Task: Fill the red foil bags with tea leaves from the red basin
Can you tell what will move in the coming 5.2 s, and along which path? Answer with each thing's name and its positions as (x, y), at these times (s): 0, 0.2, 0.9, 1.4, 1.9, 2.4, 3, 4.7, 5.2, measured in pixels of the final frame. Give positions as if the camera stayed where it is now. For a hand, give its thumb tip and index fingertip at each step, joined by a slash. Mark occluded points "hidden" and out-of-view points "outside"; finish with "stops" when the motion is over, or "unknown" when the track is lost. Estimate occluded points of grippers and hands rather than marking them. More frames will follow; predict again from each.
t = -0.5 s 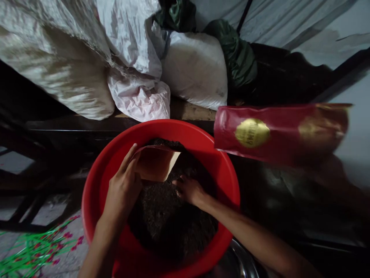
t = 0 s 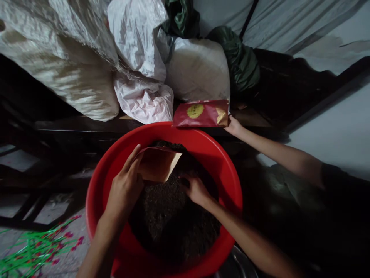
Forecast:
red foil bag: (157, 164) (161, 164) (163, 156) (176, 161) (162, 158) (166, 158) (161, 161) (157, 157) (172, 156)
left hand: (136, 171)/(145, 151) (141, 168)/(150, 150) (146, 162)/(153, 142) (156, 168)/(167, 147) (145, 164)/(152, 141) (148, 164)/(156, 143) (144, 167)/(151, 145) (144, 161)/(148, 143) (157, 160)/(165, 141)
right hand: (181, 185)/(178, 177) (187, 176)/(185, 171) (190, 174)/(192, 171) (186, 160)/(185, 160) unknown

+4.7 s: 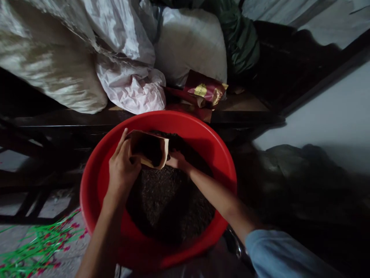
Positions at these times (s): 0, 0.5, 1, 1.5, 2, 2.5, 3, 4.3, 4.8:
red foil bag: (149, 149) (165, 147) (147, 148) (144, 148) (162, 149) (160, 143) (150, 146) (149, 149) (160, 148)
left hand: (135, 154)/(137, 134) (149, 152)/(156, 132) (130, 154)/(135, 132) (128, 153)/(132, 132) (146, 154)/(151, 133) (147, 148)/(148, 125) (139, 149)/(139, 126) (137, 154)/(138, 129) (145, 153)/(151, 130)
right hand: (163, 162)/(164, 155) (180, 137)/(179, 132) (169, 125)/(170, 125) unknown

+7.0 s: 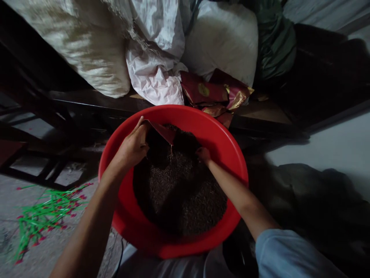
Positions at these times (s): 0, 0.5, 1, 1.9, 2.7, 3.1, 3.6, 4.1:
red foil bag: (158, 141) (163, 141) (172, 140) (167, 141) stops
left hand: (145, 146)/(153, 126) (151, 143)/(159, 122) (159, 144)/(169, 121) (155, 143)/(164, 120) stops
right hand: (194, 152)/(196, 153) (206, 156)/(205, 155) (197, 164)/(198, 165) (196, 160)/(198, 163) (192, 167)/(195, 166) (193, 164)/(196, 165) (193, 159)/(195, 162) (216, 159)/(216, 158)

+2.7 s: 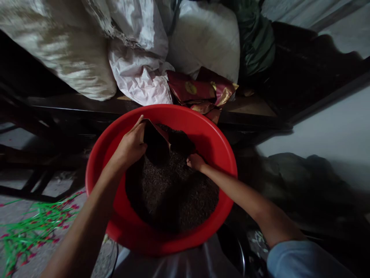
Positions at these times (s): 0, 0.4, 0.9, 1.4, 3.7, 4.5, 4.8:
red foil bag: (156, 141) (156, 140) (156, 141) (156, 139) (153, 135) (153, 129) (157, 133)
left hand: (143, 143)/(149, 120) (142, 143)/(151, 122) (143, 143)/(151, 120) (145, 142)/(150, 120) (144, 133)/(155, 119) (141, 130)/(145, 133) (145, 133)/(149, 136)
right hand: (185, 164)/(187, 164) (186, 162)/(189, 162) (185, 157)/(188, 160) (205, 154)/(205, 154) (158, 132)/(151, 124) (189, 213)/(187, 188) (181, 187)/(178, 179)

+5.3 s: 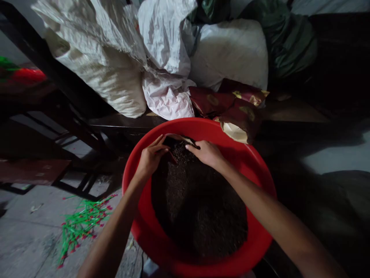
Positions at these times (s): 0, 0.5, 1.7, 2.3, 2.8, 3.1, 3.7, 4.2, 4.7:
red foil bag: (179, 149) (181, 148) (183, 142) (182, 142) (185, 147) (185, 153) (186, 162) (187, 157) (193, 156)
left hand: (168, 150)/(171, 150) (163, 143)/(166, 140) (169, 143)/(173, 141) (171, 141)/(167, 132) (173, 144)/(175, 143) (166, 151)/(167, 152) (171, 157)/(174, 159) (164, 158)/(166, 158) unknown
right hand: (186, 146)/(193, 149) (205, 138)/(206, 121) (214, 133)/(207, 133) (200, 135)/(198, 134) (196, 162)/(197, 146) (203, 153)/(205, 152) (192, 160)/(187, 162) (219, 132)/(222, 139) (214, 161)/(209, 166)

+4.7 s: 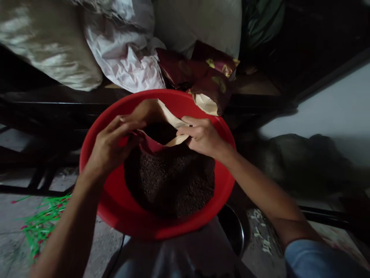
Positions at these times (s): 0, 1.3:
red foil bag: (159, 128) (151, 148)
right hand: (182, 132)/(177, 138) (161, 145)/(160, 150)

